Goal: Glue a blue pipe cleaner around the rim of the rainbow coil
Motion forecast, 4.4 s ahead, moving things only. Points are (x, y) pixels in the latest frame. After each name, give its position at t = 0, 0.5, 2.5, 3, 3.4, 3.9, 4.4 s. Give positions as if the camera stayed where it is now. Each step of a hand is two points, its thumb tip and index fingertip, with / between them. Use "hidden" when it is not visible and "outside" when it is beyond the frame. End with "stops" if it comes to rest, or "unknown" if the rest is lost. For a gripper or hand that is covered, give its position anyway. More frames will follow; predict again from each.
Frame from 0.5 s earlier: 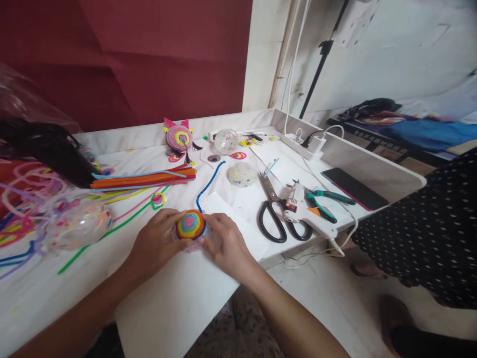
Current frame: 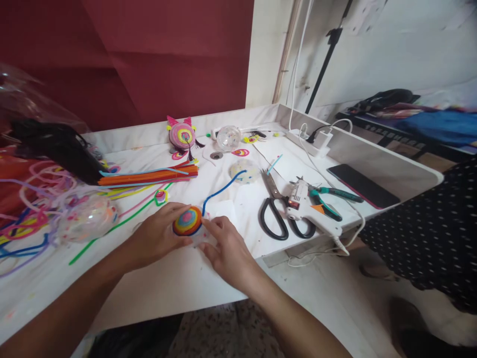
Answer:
rainbow coil on clear dome: (188, 222) (189, 220) hidden hidden hidden (192, 213) (193, 214)
blue pipe cleaner: (221, 190) (224, 203) hidden hidden hidden (235, 206) (237, 207)
white hot glue gun: (306, 208) (306, 208) (298, 195) (311, 196) (253, 255) (242, 244) (237, 243)
white sheet of paper: (175, 271) (182, 254) stops
right hand: (199, 246)/(196, 219) (207, 226)/(194, 216) (309, 214)/(297, 198) (319, 221)/(311, 193) (261, 294)/(261, 248) (243, 268)/(240, 243) (239, 265)/(234, 242)

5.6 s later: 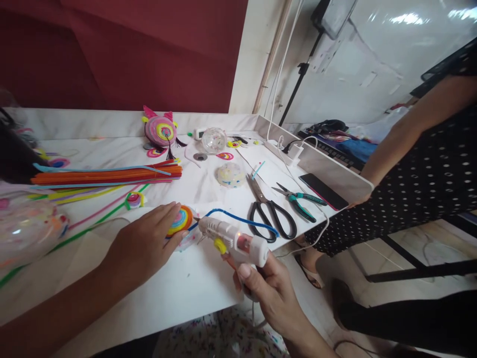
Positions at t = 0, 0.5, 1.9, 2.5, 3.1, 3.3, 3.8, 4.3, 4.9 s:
blue pipe cleaner: (231, 215) (232, 216) (234, 220) (235, 225) (234, 227) (235, 227) (273, 250) (234, 228) (231, 225)
right hand: (237, 260)/(225, 243) (235, 252)/(222, 242) (234, 262)/(222, 254) (235, 269)/(220, 253) (236, 265)/(222, 251) (237, 261)/(225, 247) (236, 250)/(226, 239) (235, 264)/(222, 257) (236, 258)/(225, 246)

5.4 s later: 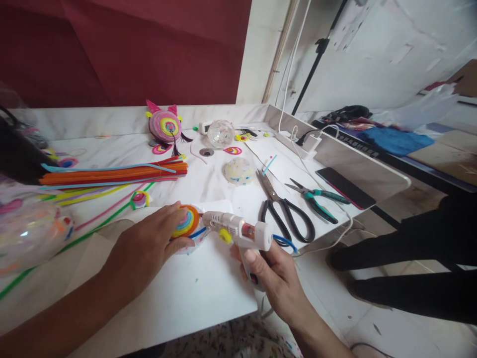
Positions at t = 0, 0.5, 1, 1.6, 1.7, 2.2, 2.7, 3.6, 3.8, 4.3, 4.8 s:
blue pipe cleaner: (198, 233) (201, 228) (201, 230) (201, 229) (201, 229) (201, 229) (200, 228) (198, 233) (196, 234) (240, 224) (241, 227)
white hot glue gun: (240, 230) (242, 212) (246, 217) (242, 210) (242, 210) (244, 213) (240, 203) (249, 223) (248, 230) (254, 248) (306, 212)
right hand: (244, 246)/(232, 240) (243, 217)/(238, 231) (252, 225)/(247, 242) (245, 213)/(243, 230) (245, 212)/(244, 229) (248, 217)/(246, 232) (241, 206)/(241, 225) (256, 232)/(251, 248) (255, 240)/(249, 257) (261, 281)/(245, 249) (306, 241)/(320, 207)

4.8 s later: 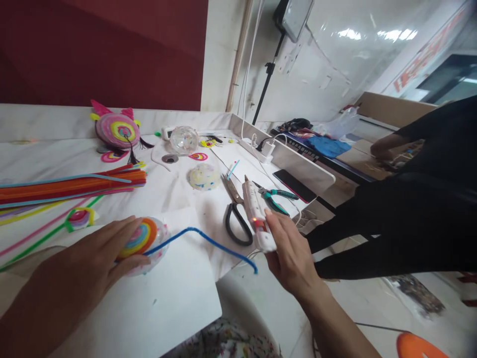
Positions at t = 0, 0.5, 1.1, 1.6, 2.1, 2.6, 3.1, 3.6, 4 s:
blue pipe cleaner: (205, 236) (206, 239) (172, 244) (166, 235) (164, 224) (160, 222) (153, 219) (189, 179) (179, 174)
white hot glue gun: (257, 214) (243, 208) (247, 216) stops
right hand: (262, 240)/(265, 208) (253, 222)/(240, 206) (186, 244)/(175, 239) (180, 219)/(172, 230) (168, 211)/(161, 223) (160, 212)/(154, 221) (155, 211)/(151, 222) (150, 211)/(149, 220) (140, 213)/(136, 222)

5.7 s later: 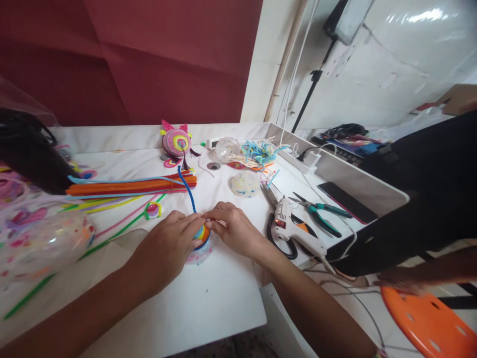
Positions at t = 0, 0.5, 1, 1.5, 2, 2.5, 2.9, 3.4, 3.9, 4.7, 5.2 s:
rainbow coil on clear dome: (198, 237) (195, 236) (191, 237) (188, 237) (187, 240) (188, 239) stops
blue pipe cleaner: (189, 190) (189, 190) (189, 188) (189, 188) (167, 190) (146, 191) (130, 215) hidden hidden hidden hidden
left hand: (189, 234)/(205, 227) (191, 234)/(205, 218) (183, 230)/(200, 219) (184, 230)/(195, 214) unknown
right hand: (206, 223)/(196, 224) (203, 226)/(197, 226) (202, 226)/(197, 229) (193, 233)/(195, 231) (194, 234)/(197, 232) (196, 234)/(198, 235) (194, 234)/(197, 235) (195, 235)/(197, 234) (194, 234)/(198, 235) (202, 231)/(199, 235) (205, 234)/(200, 235)

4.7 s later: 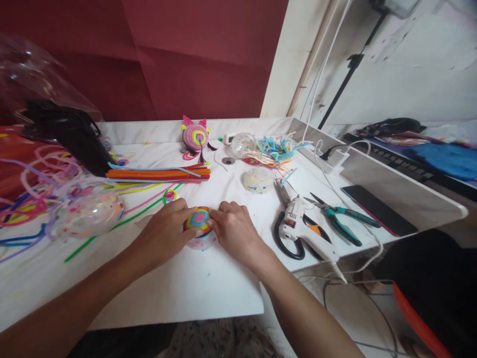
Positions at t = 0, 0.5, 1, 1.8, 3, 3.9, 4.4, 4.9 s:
rainbow coil on clear dome: (199, 223) (200, 223) (200, 222) (205, 227) (202, 233) (199, 237) stops
blue pipe cleaner: hidden hidden hidden (187, 220) hidden hidden (178, 229) (207, 223)
white sheet of paper: (183, 272) (183, 272) (183, 272) (195, 285) (181, 286) (173, 294) (168, 279) (170, 269)
left hand: (200, 225)/(197, 225) (196, 227)/(196, 226) (197, 229)/(198, 224) (200, 231)/(208, 227) (193, 232)/(207, 228) (195, 245)/(204, 226) (193, 241)/(203, 222) (192, 240)/(204, 229)
right hand: (210, 219)/(208, 222) (213, 222)/(208, 223) (215, 216)/(208, 216) (221, 234)/(212, 224) (208, 242)/(208, 219) (202, 249)/(209, 221) (206, 255)/(210, 227) (200, 263)/(207, 228)

